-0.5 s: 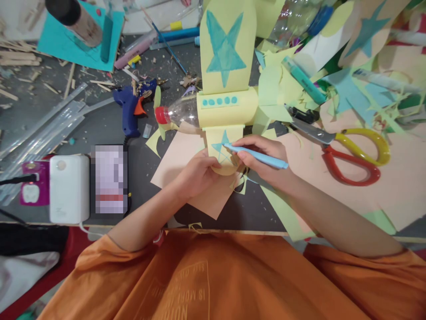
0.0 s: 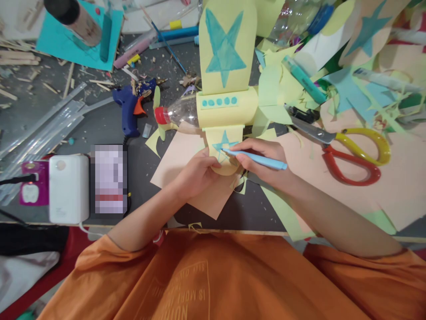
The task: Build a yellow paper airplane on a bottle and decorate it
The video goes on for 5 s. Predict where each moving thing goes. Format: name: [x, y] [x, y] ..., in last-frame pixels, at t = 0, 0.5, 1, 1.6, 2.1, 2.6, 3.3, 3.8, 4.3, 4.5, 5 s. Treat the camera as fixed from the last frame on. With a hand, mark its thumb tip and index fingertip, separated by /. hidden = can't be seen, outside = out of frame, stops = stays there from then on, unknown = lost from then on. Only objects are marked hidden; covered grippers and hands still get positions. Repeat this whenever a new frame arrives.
right hand: [233, 156]/[227, 155] [235, 151]/[231, 148] [233, 157]/[227, 157] [236, 151]/[231, 150] [235, 156]/[229, 156] [239, 149]/[233, 149] [240, 149]/[235, 149] [239, 150]/[235, 151] [239, 154]/[233, 154] [237, 152]/[232, 154] [238, 150]/[233, 150]

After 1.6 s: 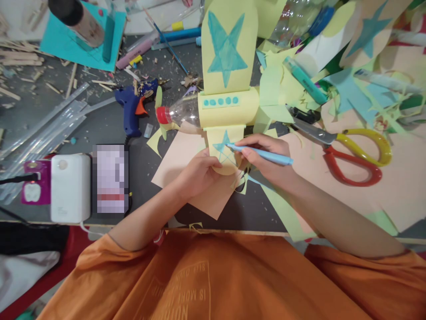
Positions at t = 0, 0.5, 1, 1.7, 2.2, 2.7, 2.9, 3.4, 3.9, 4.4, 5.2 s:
right hand: [238, 151]/[233, 150] [236, 156]/[230, 156] [240, 149]/[235, 149] [241, 150]/[236, 150] [240, 150]/[236, 151] [240, 153]/[234, 154] [238, 152]/[233, 154] [239, 150]/[234, 150] [241, 148]/[237, 150] [242, 149]/[237, 152] [240, 155]/[236, 159]

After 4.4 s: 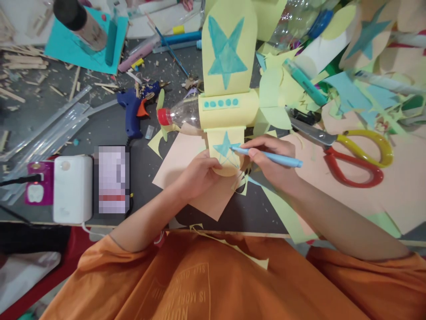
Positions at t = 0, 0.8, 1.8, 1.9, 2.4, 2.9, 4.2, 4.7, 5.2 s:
light blue marker: [268, 156] [264, 161] [269, 161] [265, 162] [268, 159] [267, 162] [261, 147] [258, 153] [257, 153]
yellow paper and bottle airplane: [227, 109] [226, 109] [226, 109] [226, 109] [226, 109] [226, 108] [221, 97] stops
left hand: [225, 169]/[235, 149] [225, 168]/[236, 150] [225, 167]/[235, 150] [226, 168]/[236, 150] [224, 168]/[235, 149] [224, 168]/[237, 149] [213, 142]/[234, 134] [215, 142]/[235, 142] [219, 141]/[237, 143]
right hand: [243, 151]/[237, 153] [240, 156]/[236, 160] [242, 153]/[239, 160] [240, 157]/[236, 164] [243, 153]/[238, 158] [242, 153]/[240, 160] [253, 144]/[244, 142] [245, 154]/[244, 150] [244, 153]/[243, 152]

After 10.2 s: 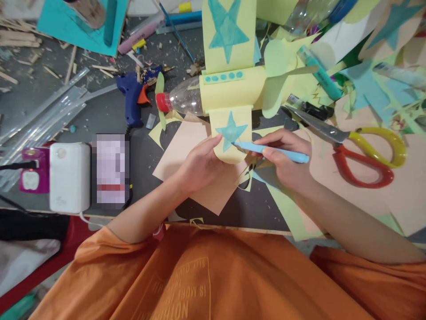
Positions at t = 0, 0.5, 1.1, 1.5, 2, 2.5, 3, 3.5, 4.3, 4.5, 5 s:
light blue marker: [271, 151] [271, 151] [277, 143] [283, 133] [272, 141] [269, 142] [271, 141] [270, 142] [271, 140] [271, 142] [279, 136]
yellow paper and bottle airplane: [230, 87] [230, 88] [229, 91] [230, 94] stops
left hand: [225, 133]/[240, 136] [226, 132]/[240, 137] [222, 134]/[240, 136] [224, 154]/[239, 130] [230, 160]/[243, 130] stops
right hand: [256, 147]/[255, 149] [256, 148]/[255, 148] [265, 142]/[253, 138] [273, 118]/[253, 133] [243, 140]/[249, 147] [241, 142]/[247, 149] [243, 139]/[251, 147] [243, 143]/[249, 150] [243, 138]/[250, 147] [243, 141]/[250, 149] [246, 133]/[256, 145]

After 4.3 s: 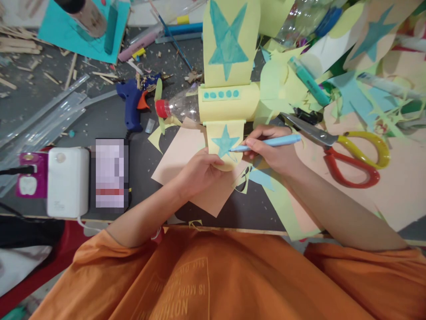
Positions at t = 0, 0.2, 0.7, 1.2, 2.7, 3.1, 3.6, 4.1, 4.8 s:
right hand: [239, 142]/[246, 150] [239, 145]/[247, 153] [243, 137]/[252, 148] [241, 142]/[248, 150] [244, 142]/[250, 150] [244, 147]/[253, 155] stops

